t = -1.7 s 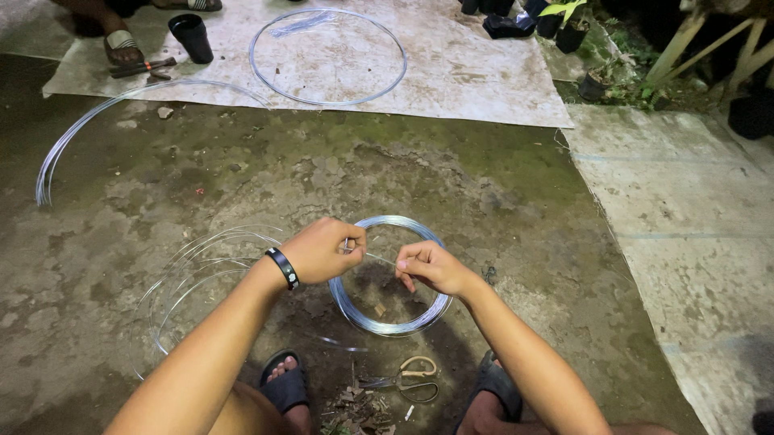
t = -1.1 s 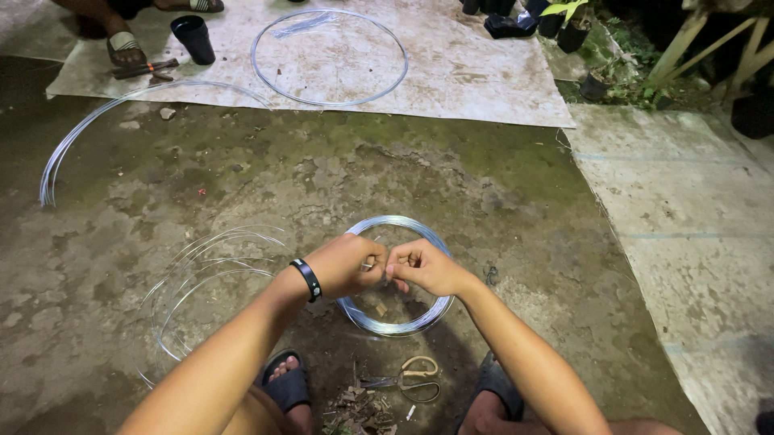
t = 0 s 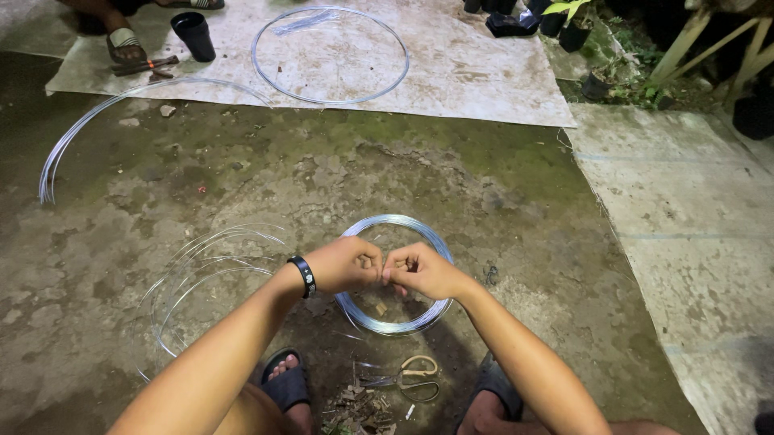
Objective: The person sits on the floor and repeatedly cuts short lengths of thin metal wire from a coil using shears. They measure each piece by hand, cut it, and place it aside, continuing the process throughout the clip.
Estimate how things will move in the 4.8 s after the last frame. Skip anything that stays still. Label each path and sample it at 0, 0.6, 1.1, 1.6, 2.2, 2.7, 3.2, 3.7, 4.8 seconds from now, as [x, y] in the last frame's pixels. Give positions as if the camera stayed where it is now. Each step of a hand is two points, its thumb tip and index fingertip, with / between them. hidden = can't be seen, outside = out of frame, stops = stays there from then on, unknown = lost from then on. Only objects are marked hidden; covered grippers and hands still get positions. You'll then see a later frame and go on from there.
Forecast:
metal shears with loop handles: [403, 379] [403, 379] [403, 379] [403, 379] [403, 379] [403, 379] [404, 377] [408, 368] [387, 308]
curved length of thin wire: [341, 314] [331, 315] [319, 319] [315, 338] [329, 325] [327, 324] [321, 328] [323, 335] [353, 343]
left hand: [378, 277]/[376, 277] [371, 275]/[368, 274] [369, 278]/[367, 278] [373, 277]/[372, 277] [377, 275]/[370, 276] [366, 280]/[363, 281] [364, 279]/[360, 280] [360, 279]/[357, 279] [377, 266]/[372, 272]
right hand: [387, 275]/[387, 283] [389, 276]/[387, 279] [385, 279]/[387, 280] [389, 279]/[388, 279] [383, 276]/[385, 279] [447, 331]/[443, 329] [422, 382]/[408, 370] [429, 381]/[416, 362] [388, 327]/[377, 306]

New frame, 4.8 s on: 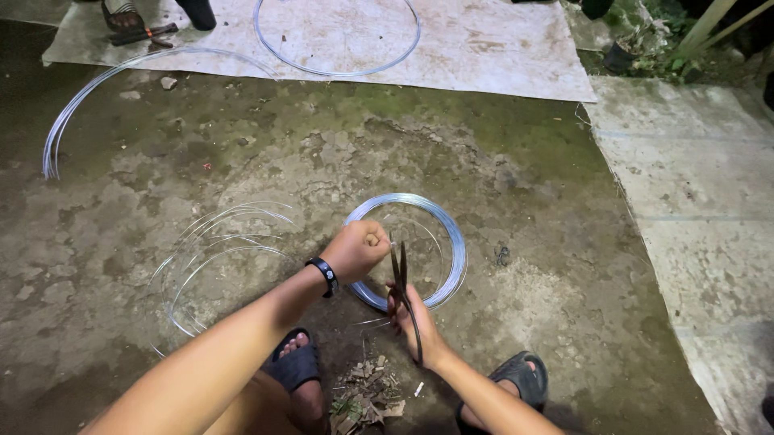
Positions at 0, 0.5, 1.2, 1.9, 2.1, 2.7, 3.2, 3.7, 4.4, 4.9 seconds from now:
metal shears with loop handles: [402, 294] [403, 299] [466, 261] [459, 257] [459, 257] [456, 258] [444, 263] [403, 316] [409, 285] [408, 284]
curved length of thin wire: [363, 321] [364, 317] [394, 331] [378, 330] [380, 333] [374, 332] [368, 311] [366, 335] [370, 341] [363, 330]
left hand: [387, 245]/[383, 250] [389, 236]/[385, 241] [409, 247]/[407, 250] [406, 252]/[401, 259] [406, 252]/[402, 258] [402, 253]/[400, 260] [397, 254]/[395, 260] [390, 254]/[386, 261] stops
right hand: [399, 307]/[388, 285] [396, 310]/[390, 289] [424, 250]/[439, 245] [415, 247]/[433, 240] [414, 248]/[432, 240] [412, 250]/[431, 242] [416, 257]/[424, 245] [389, 322]/[387, 300] [390, 289]/[389, 285] [391, 287]/[390, 284]

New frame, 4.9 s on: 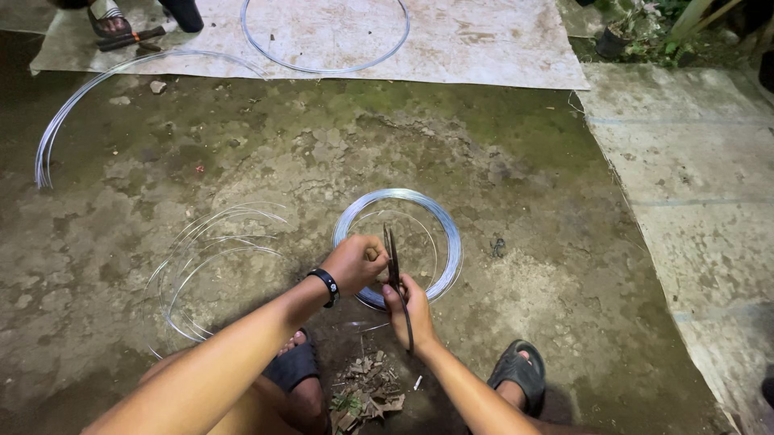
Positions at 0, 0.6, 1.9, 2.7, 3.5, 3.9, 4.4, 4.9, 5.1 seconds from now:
metal shears with loop handles: [394, 280] [393, 280] [397, 281] [397, 280] [433, 260] [432, 256] [431, 255] [436, 249] [461, 235]
curved length of thin wire: [358, 329] [353, 313] [355, 318] [357, 324] [365, 310] [367, 314] [371, 318] [365, 309] [359, 309]
left hand: [385, 258]/[380, 262] [384, 260]/[379, 263] [389, 263]/[385, 266] [390, 262]/[385, 268] [392, 260]/[388, 265] [396, 262]/[392, 268] [396, 257]/[390, 264] [379, 248]/[376, 252] [364, 234]/[362, 236]
right hand: [383, 285]/[384, 283] [381, 287]/[382, 285] [389, 282]/[383, 283] [390, 281]/[382, 285] [409, 263]/[415, 251] [407, 261]/[414, 247] [404, 259]/[411, 244] [413, 253]/[416, 239] [434, 241]/[435, 228]

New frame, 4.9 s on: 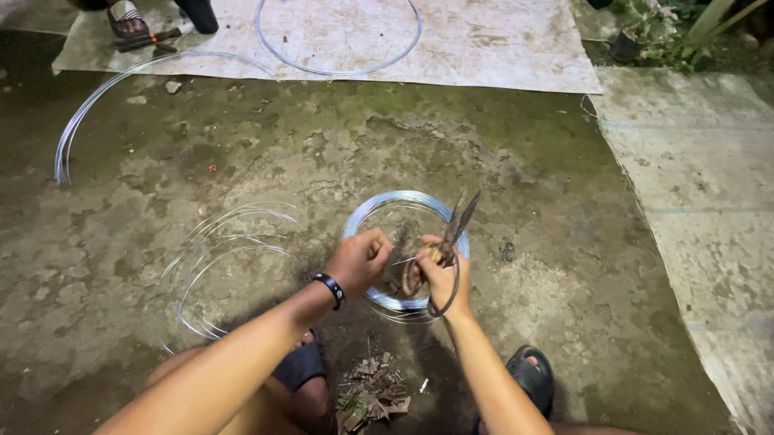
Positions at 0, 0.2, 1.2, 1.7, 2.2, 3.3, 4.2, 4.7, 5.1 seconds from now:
metal shears with loop handles: [445, 250] [467, 237] [417, 97] [271, 146] [266, 278] [462, 315] [418, 385] stops
curved length of thin wire: [373, 308] [367, 307] [340, 349] [298, 326] [331, 355] hidden [368, 288] [307, 302] [298, 264]
curved length of thin wire: [402, 261] [408, 255] [357, 116] [212, 217] [200, 290] hidden hidden hidden hidden
left hand: [387, 247]/[385, 251] [373, 234]/[371, 236] [350, 290]/[347, 289] [377, 369]/[378, 364] [405, 416]/[409, 412] [378, 375]/[378, 378] [357, 287]/[354, 286] [331, 256]/[330, 252] [318, 215]/[313, 215]
right hand: [422, 254]/[424, 239] [443, 242]/[444, 229] [409, 86]/[408, 84] [257, 149]/[268, 138] [257, 288]/[265, 276] [456, 283]/[464, 273] [438, 303]/[442, 310] [443, 297]/[440, 300] [393, 280]/[389, 281]

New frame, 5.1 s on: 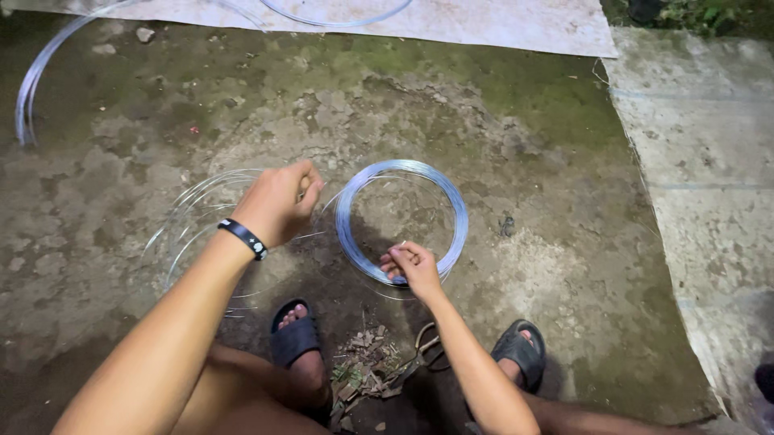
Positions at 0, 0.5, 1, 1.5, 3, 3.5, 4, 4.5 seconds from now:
curved length of thin wire: [296, 239] [380, 228] [389, 221] [399, 223] [398, 233] [397, 234] [398, 239] [403, 232]
left hand: [318, 185]/[313, 184] [382, 218]/[378, 220] [390, 222]/[388, 230] [394, 226]/[392, 231] [394, 231]/[393, 241] [395, 235]/[392, 239] [394, 243]/[392, 248] [383, 236]/[378, 242]
right hand: [395, 252]/[391, 252] [388, 235]/[381, 232] [396, 230]/[396, 229] [414, 222]/[414, 220] [405, 235]/[401, 234] [403, 240]/[402, 238] [401, 242]/[402, 248] [438, 227]/[436, 233]

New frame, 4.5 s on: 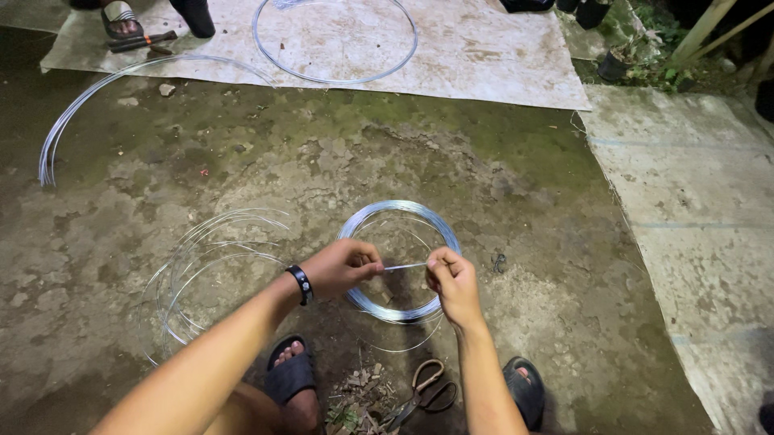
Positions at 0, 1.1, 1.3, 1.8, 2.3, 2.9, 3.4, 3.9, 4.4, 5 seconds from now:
curved length of thin wire: [399, 266] [396, 294] [391, 302] [388, 302] [388, 256] [382, 250] [369, 245] [388, 248] [381, 254] [382, 239]
left hand: [381, 269]/[377, 275] [381, 293]/[385, 288] [390, 304]/[387, 297] [382, 301]/[383, 295] [389, 274]/[385, 276] [379, 248]/[381, 250] [364, 229]/[367, 231] [387, 256]/[388, 260] [379, 245]/[377, 248] [380, 244]/[382, 245]
right hand: [431, 262]/[429, 267] [415, 290]/[408, 279] [393, 302]/[393, 296] [390, 302]/[392, 304] [402, 272]/[400, 275] [391, 274]/[391, 273] [382, 284]/[382, 282] [390, 273]/[389, 269] [384, 279]/[384, 281] [381, 284]/[377, 281]

